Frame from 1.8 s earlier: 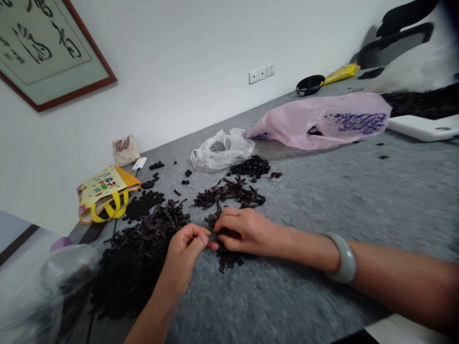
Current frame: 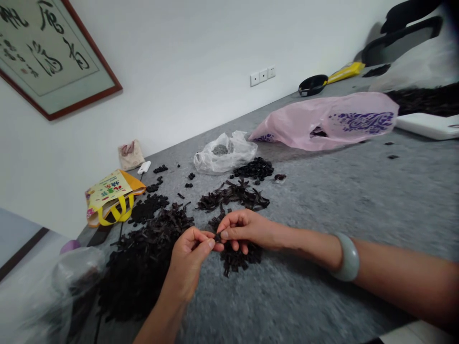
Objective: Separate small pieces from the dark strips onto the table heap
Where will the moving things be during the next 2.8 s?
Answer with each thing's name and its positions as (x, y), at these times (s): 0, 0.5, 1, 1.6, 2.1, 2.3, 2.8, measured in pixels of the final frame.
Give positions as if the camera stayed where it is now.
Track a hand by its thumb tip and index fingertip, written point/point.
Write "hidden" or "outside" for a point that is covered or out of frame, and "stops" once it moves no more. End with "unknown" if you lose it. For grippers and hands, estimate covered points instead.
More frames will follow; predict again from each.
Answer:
left hand: (215, 240)/(208, 246) (214, 233)/(212, 239) (214, 233)/(206, 228) (213, 235)/(212, 238) (214, 236)/(212, 242) (214, 237)/(212, 241) (216, 236)/(215, 236)
right hand: (219, 238)/(218, 236) (220, 235)/(220, 236) (219, 235)/(219, 233) (219, 235)/(216, 222) (217, 235)/(218, 232) stops

